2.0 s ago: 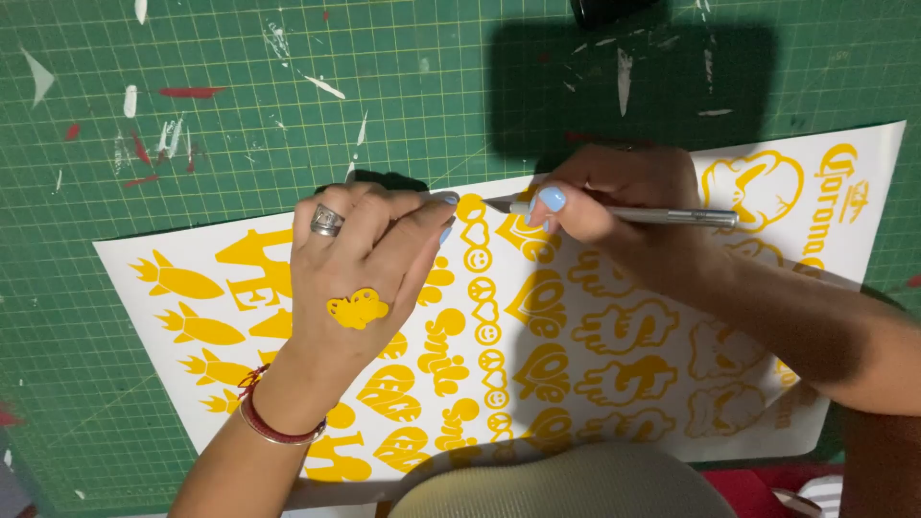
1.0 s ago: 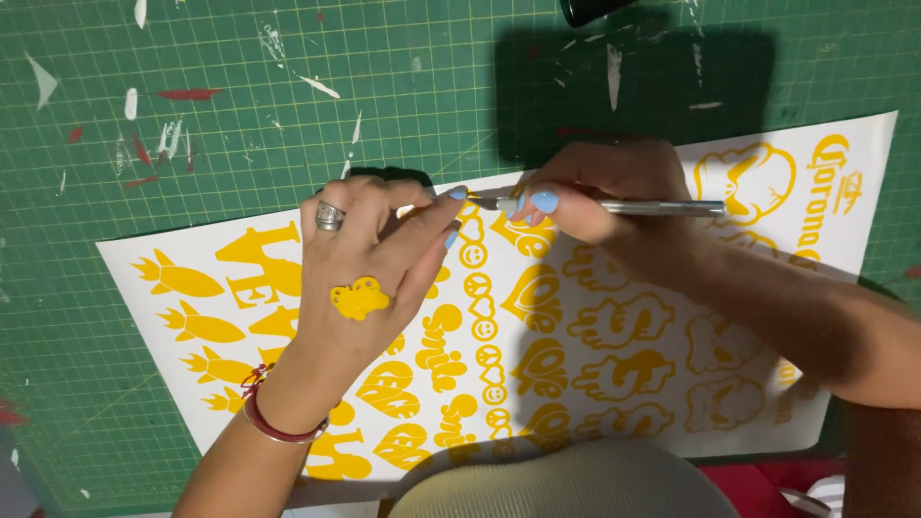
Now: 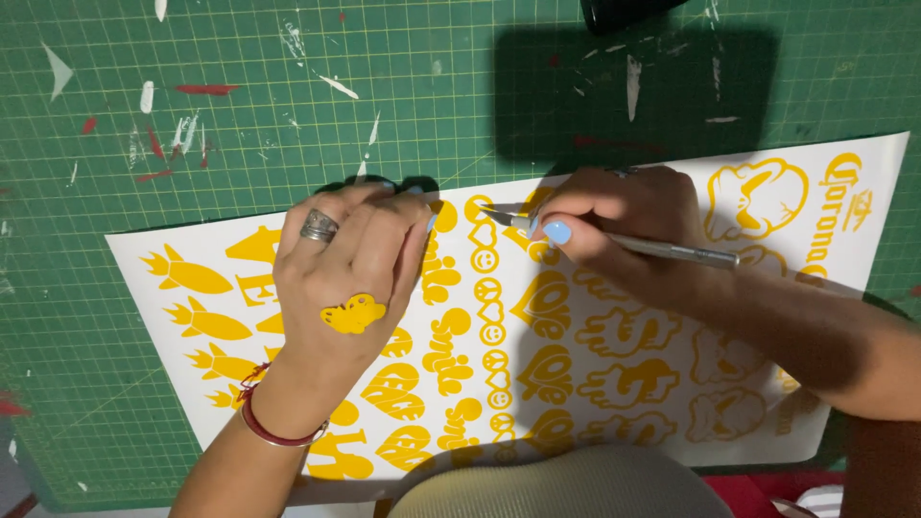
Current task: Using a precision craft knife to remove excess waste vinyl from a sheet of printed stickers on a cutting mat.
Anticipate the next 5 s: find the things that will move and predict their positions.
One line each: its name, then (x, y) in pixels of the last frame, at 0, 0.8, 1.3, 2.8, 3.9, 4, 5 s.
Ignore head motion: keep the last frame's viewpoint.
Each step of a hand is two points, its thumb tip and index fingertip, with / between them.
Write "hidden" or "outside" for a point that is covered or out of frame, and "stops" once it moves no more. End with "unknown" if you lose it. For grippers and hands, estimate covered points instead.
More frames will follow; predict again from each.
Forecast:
silver craft knife: (610, 239) (592, 258) (603, 280) (592, 235) (615, 234) (615, 227) (608, 238)
left hand: (420, 206)/(415, 218) (414, 206)/(411, 211) (419, 207)/(419, 214) (433, 221)/(446, 224) (441, 228)/(439, 231) (427, 219)/(429, 225) (415, 200)/(421, 200)
right hand: (556, 222)/(542, 227) (540, 251)/(523, 210) (548, 268)/(534, 260) (534, 218)/(529, 223) (555, 228)/(535, 243) (557, 212)/(541, 234) (554, 220)/(537, 212)

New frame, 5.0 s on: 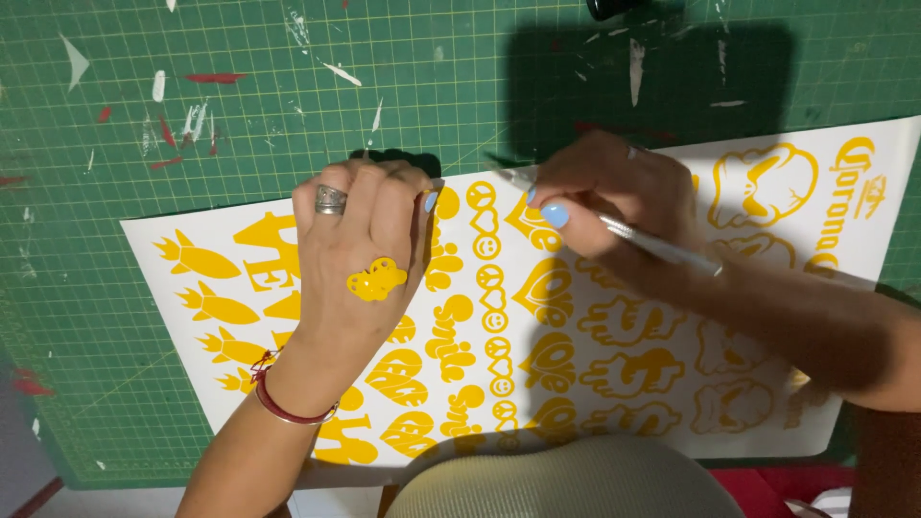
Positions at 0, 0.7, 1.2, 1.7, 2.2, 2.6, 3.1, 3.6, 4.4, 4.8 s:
silver craft knife: (609, 223) (571, 235) (574, 256) (576, 244) (623, 254) (620, 239) (608, 241) (600, 239) (598, 238) (593, 237)
left hand: (417, 187)/(422, 186) (421, 199)/(425, 193) (432, 217)/(439, 210) (434, 216)/(440, 209) (430, 202)/(434, 200) (428, 196)/(439, 201) stops
right hand: (554, 205)/(538, 197) (528, 230)/(513, 191) (536, 268)/(517, 217) (540, 256)/(521, 203) (540, 237)/(515, 220) (546, 221)/(522, 229) (539, 224)/(535, 223) (540, 222)/(534, 222) (541, 222)/(531, 218) (538, 219)/(527, 217)

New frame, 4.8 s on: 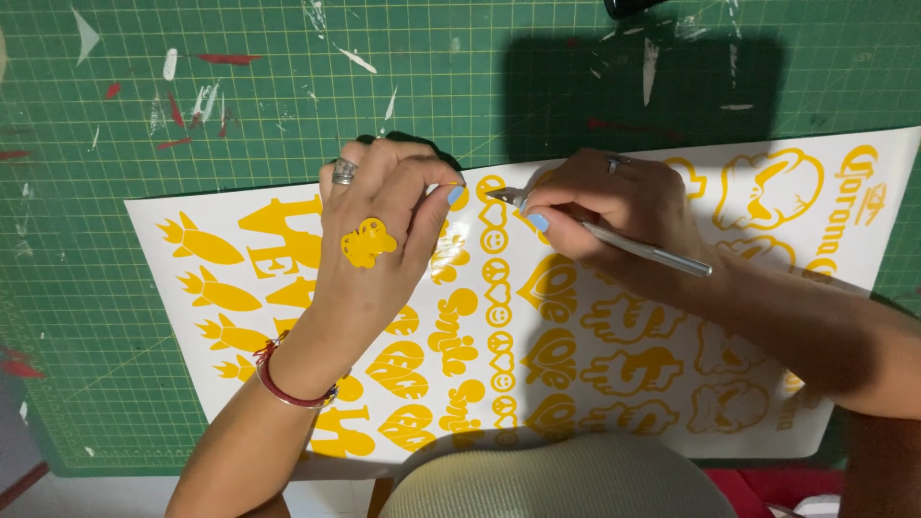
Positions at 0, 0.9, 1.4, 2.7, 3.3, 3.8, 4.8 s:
silver craft knife: (599, 233) (598, 228) (593, 227) (585, 227) (584, 225) (580, 245) (580, 255)
small yellow vinyl scraps: hidden hidden hidden (392, 161) (399, 169) (403, 166) (414, 168)
left hand: (443, 184)/(453, 189) (462, 188)/(463, 196) (459, 199)/(469, 199) (383, 160)/(393, 168) (385, 168)/(393, 170) (396, 170)/(399, 168) (406, 168)/(420, 176)
right hand: (545, 213)/(533, 211) (554, 209)/(531, 205) (536, 210)/(528, 211) (551, 226)/(523, 212) (549, 220)/(535, 203) (559, 256)/(529, 230) (552, 251)/(528, 244)

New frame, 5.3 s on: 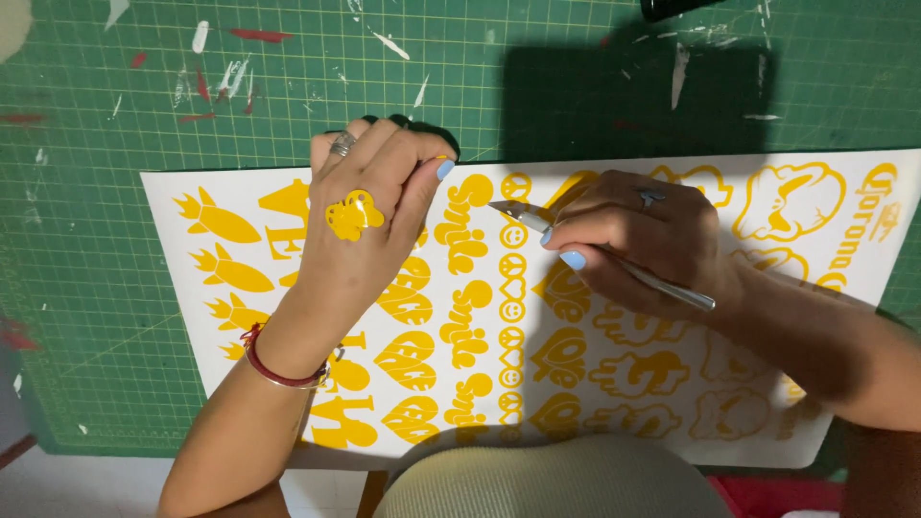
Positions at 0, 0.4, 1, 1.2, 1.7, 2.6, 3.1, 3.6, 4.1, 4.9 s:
silver craft knife: (602, 253) (595, 249) (585, 243) (583, 248) (578, 257) (587, 261) (590, 276) (592, 295) stops
right hand: (574, 253)/(551, 238) (570, 251)/(545, 228) (559, 247)/(539, 226) (556, 254)/(535, 234) (554, 257)/(535, 244) (564, 269)/(540, 242) (564, 285)/(542, 265) (558, 295)/(549, 283) (555, 288)/(546, 275) (563, 289)/(553, 274)

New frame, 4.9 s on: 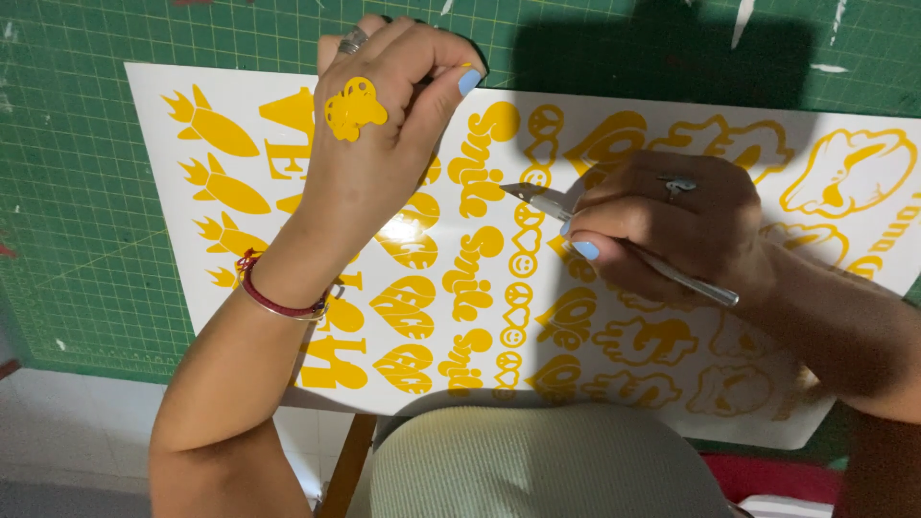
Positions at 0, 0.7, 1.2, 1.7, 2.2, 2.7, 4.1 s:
silver craft knife: (619, 243) (593, 260) (587, 261) (588, 265) (588, 262) (595, 248) (594, 241)
small yellow vinyl scraps: (466, 65) (467, 65) (467, 65) (468, 64) (467, 66) (468, 66) (437, 72)
left hand: (466, 66)/(470, 82) (465, 67)/(471, 79) (468, 66)/(471, 82) (466, 66)/(473, 79) (466, 64)/(473, 84) (466, 64)/(473, 81) (431, 74)/(424, 88)
right hand: (587, 240)/(577, 223) (564, 269)/(548, 252) (550, 277)/(539, 251) (555, 279)/(545, 257) (558, 278)/(539, 251) (562, 244)/(544, 239) (568, 234)/(545, 231)

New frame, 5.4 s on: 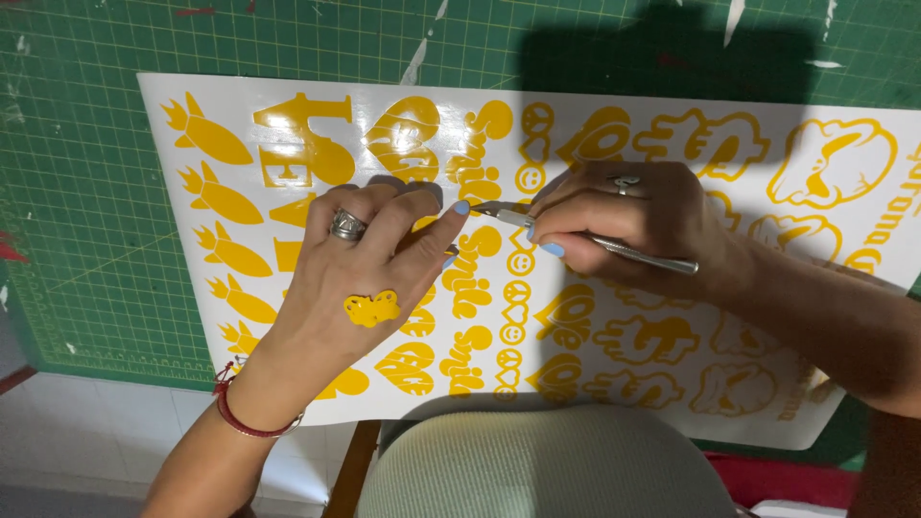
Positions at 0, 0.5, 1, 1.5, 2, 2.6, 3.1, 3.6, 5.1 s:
silver craft knife: (586, 237) (593, 232) (587, 235) (588, 231) (591, 233) (587, 237) (602, 253) (611, 241) (714, 327)
left hand: (433, 230)/(459, 206) (432, 232)/(452, 218) (424, 219)/(455, 205) (425, 223)/(456, 207) (429, 217)/(460, 206) (440, 230)/(463, 218) (437, 249)/(446, 261) (430, 295)/(443, 300) (442, 361)/(442, 323)
right hand: (554, 236)/(537, 231) (563, 237)/(542, 228) (554, 228)/(537, 229) (559, 227)/(540, 226) (560, 227)/(540, 227) (556, 250)/(535, 236) (565, 272)/(543, 263) (569, 240)/(552, 238) (660, 389)/(622, 344)

